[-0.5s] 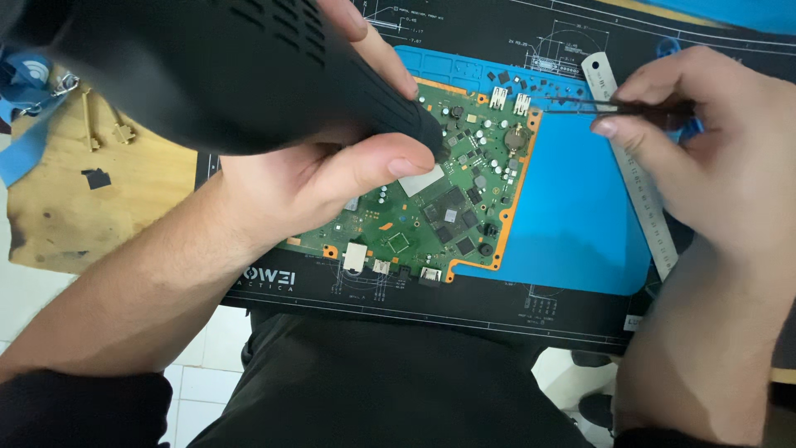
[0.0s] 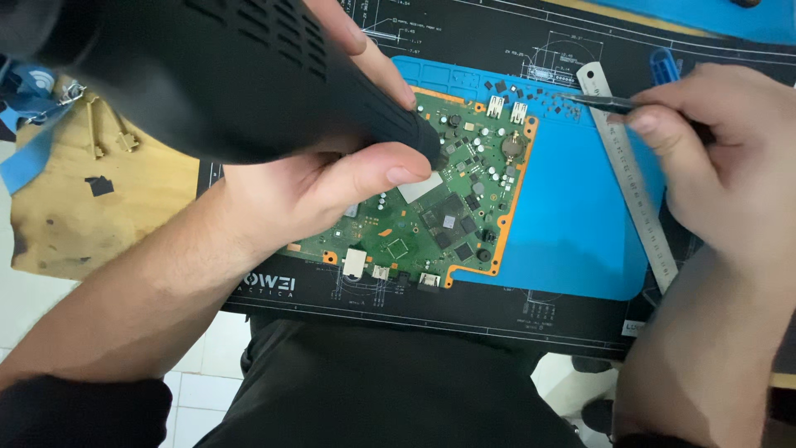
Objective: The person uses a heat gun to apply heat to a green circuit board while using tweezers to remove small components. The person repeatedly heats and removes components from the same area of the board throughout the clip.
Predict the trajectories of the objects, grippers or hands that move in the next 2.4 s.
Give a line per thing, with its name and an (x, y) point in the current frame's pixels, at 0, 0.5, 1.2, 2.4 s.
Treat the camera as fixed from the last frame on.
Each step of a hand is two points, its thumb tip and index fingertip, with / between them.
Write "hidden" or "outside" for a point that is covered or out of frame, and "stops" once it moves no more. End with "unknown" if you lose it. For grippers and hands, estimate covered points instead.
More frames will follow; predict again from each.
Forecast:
black tweezers: (632, 106) (650, 98) (596, 122) (507, 152)
right hand: (629, 120)/(633, 106) (624, 124)/(638, 90) (586, 146)/(594, 117) (525, 154)/(520, 145)

